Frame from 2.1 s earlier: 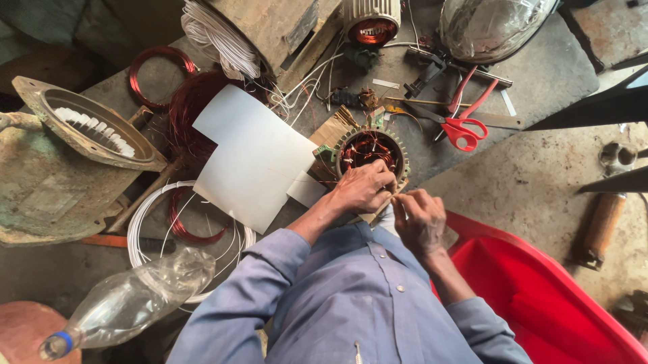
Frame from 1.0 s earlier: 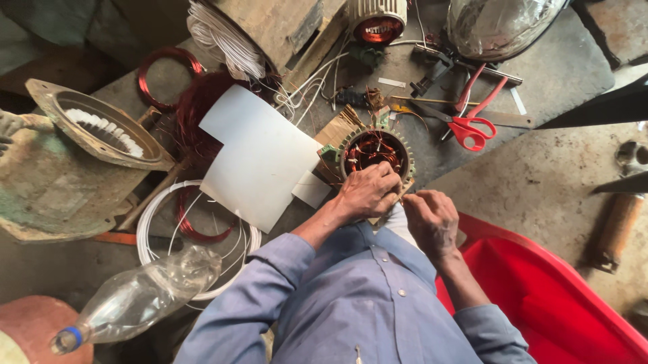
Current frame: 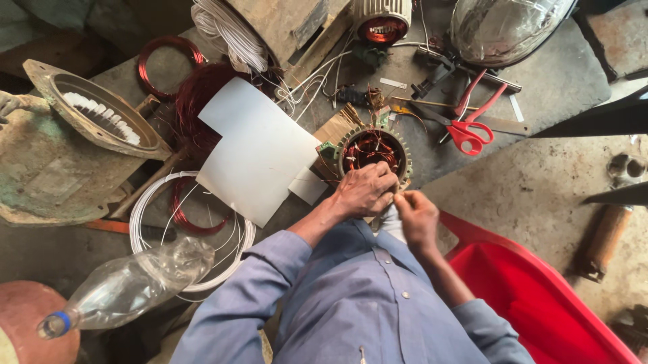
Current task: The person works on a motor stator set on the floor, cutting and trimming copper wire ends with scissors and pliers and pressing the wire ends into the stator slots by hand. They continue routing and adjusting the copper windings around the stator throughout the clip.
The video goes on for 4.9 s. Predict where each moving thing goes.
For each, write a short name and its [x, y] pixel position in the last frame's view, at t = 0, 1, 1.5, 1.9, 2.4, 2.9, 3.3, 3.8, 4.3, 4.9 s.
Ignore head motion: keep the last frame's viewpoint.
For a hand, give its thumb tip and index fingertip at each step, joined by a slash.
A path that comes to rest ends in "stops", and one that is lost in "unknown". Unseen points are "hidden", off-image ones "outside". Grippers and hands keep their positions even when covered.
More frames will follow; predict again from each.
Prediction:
red-handled scissors: [459, 130] [459, 130] [459, 130] [459, 130] [459, 130] [432, 140] [426, 147] stops
red-handled pliers: [473, 102] [473, 102] [473, 102] [473, 102] [473, 102] [473, 102] [461, 107] [484, 126] [515, 183] [433, 213]
left hand: [392, 195]/[392, 189] [392, 195]/[391, 188] [392, 194]/[391, 187] [391, 196]/[392, 188] [387, 197]/[392, 186] [382, 258]/[317, 213] [340, 268]/[331, 293] [379, 212]/[353, 199] [362, 190]/[360, 196] [365, 195]/[360, 192]
right hand: [395, 193]/[398, 194] [398, 204]/[404, 200] [399, 201]/[406, 198] [397, 206]/[403, 197] [405, 199]/[409, 188] [431, 170]/[429, 146] [460, 116]/[439, 98] [477, 138]/[488, 125] [509, 197]/[493, 203] [439, 247]/[435, 217]

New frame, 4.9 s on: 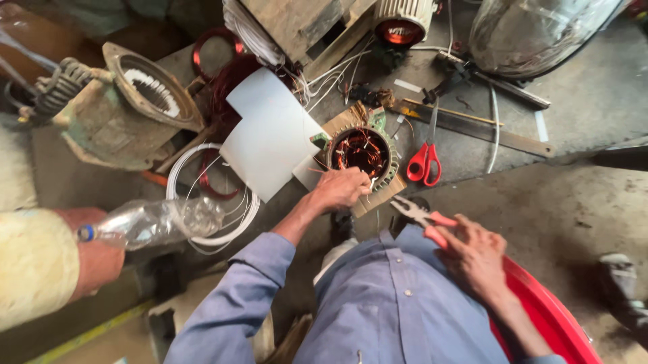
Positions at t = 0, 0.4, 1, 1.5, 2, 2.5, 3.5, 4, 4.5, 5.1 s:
red-handled pliers: [427, 221] [399, 232] [390, 242] [395, 248] [384, 244] [379, 254] [381, 245] [378, 255] [375, 250] [373, 219]
right hand: [437, 258]/[439, 228] [403, 266]/[410, 245] [383, 262]/[390, 248] [388, 278]/[399, 255] [373, 271]/[384, 257] [370, 280]/[377, 260] [368, 272]/[382, 252] [368, 281]/[369, 264] [369, 273]/[367, 256] [361, 237]/[376, 217]

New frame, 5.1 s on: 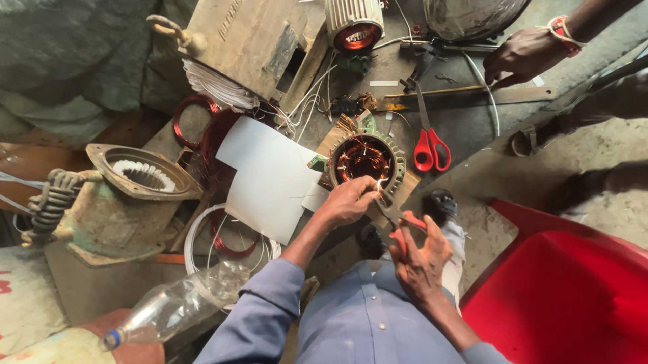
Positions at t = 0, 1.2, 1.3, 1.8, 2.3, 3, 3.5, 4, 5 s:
red-handled pliers: [397, 224] [392, 217] [392, 217] [394, 225] [424, 240] [425, 229] [416, 258] [450, 237] [406, 249]
left hand: [377, 194]/[377, 191] [372, 194]/[373, 192] [371, 195]/[372, 192] [378, 199]/[373, 194] [381, 208]/[379, 199] [380, 206]/[379, 198] [382, 206]/[378, 199] [382, 198]/[380, 195] [379, 198]/[378, 194]
right hand: [391, 248]/[399, 222] [383, 236]/[393, 217] [383, 236]/[394, 215] [385, 242]/[388, 231] [426, 268]/[431, 247] [438, 251]/[436, 236] [426, 278]/[424, 286] [447, 266]/[451, 243] [417, 296]/[397, 252]

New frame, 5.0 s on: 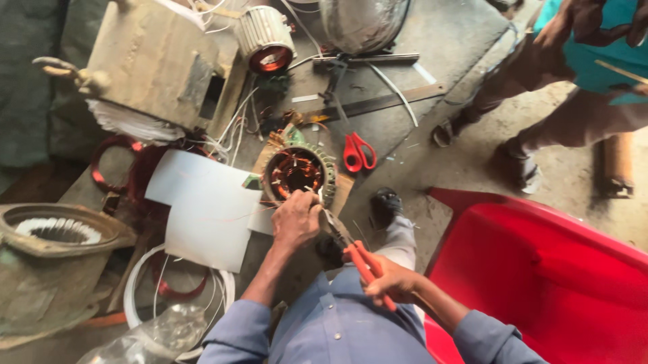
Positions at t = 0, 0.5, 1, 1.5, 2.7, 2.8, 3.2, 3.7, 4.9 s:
red-handled pliers: [352, 250] [361, 238] [371, 235] [365, 232] [362, 235] [362, 233] [360, 239] [393, 219] [403, 159]
left hand: [319, 207]/[317, 203] [323, 203]/[319, 200] [326, 203]/[323, 201] [325, 204]/[322, 201] [325, 202]/[321, 199] [325, 202]/[321, 199] [326, 202]/[321, 198] [329, 199]/[325, 198] [329, 202]/[328, 194]
right hand: [370, 291]/[346, 255] [373, 262]/[370, 237] [381, 264]/[379, 243] [378, 256]/[379, 240] [373, 262]/[372, 239] [372, 261]/[372, 240] [374, 249]/[362, 252] [416, 246]/[403, 223] [398, 176]/[414, 184]

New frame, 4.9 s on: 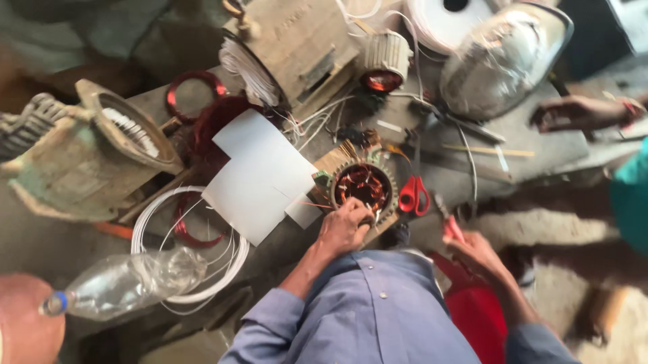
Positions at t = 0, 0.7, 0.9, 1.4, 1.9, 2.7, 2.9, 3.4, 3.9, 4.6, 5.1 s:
red-handled pliers: [450, 222] [450, 171] stops
left hand: [368, 227]/[371, 219] [351, 227]/[351, 218] [362, 225]/[364, 215] [365, 216]/[369, 213] [371, 217]/[371, 212] [370, 220]/[368, 215] [370, 220]/[367, 214] [372, 209]/[374, 205] [330, 238]/[329, 233] [343, 232]/[339, 224] [362, 222]/[369, 213]
right hand: [438, 234]/[446, 248] [369, 227]/[359, 214] [376, 222]/[371, 215] [378, 221]/[377, 211] [381, 219]/[373, 214] [380, 217]/[378, 211] [376, 218]/[375, 212] [382, 214]/[380, 207] [372, 221]/[371, 216] [381, 220]/[373, 216] [393, 216]/[384, 209]

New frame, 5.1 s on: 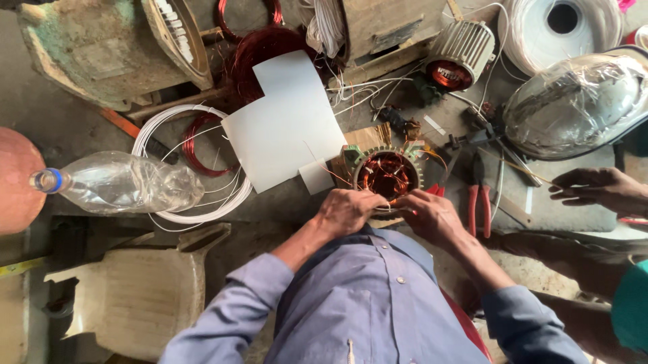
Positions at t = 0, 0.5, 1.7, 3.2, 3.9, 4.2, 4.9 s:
left hand: [373, 208]/[384, 202] [369, 200]/[388, 203] [343, 185]/[337, 171] [366, 201]/[364, 185] [286, 200]/[286, 197] [323, 220]/[319, 215] [352, 207]/[334, 199]
right hand: [404, 213]/[399, 203] [409, 216]/[397, 202] [427, 254]/[429, 247] [437, 172]/[432, 175] [377, 254]/[381, 247] [625, 184]/[610, 163] [429, 203]/[428, 185]

